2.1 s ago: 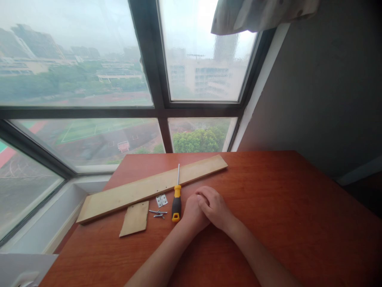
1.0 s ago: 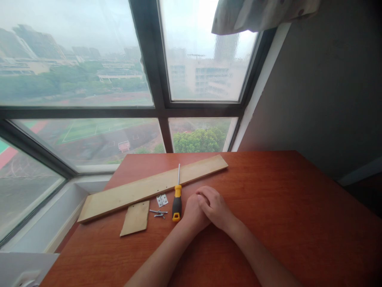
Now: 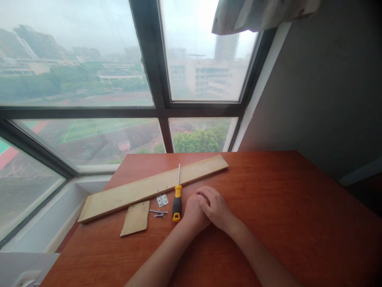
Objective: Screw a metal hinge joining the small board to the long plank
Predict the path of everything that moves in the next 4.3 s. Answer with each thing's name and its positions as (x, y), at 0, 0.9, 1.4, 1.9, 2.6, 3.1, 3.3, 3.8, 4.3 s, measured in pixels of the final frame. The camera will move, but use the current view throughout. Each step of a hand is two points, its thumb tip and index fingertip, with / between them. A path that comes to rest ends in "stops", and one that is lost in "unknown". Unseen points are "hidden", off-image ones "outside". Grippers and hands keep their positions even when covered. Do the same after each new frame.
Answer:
left hand: (210, 203)/(211, 202) (211, 204)/(211, 203) (211, 204)/(211, 203) (211, 203)/(211, 202) (210, 204)/(211, 203) (210, 204)/(211, 203) (210, 203)/(212, 202) (215, 215)/(218, 208) (182, 192)/(176, 196)

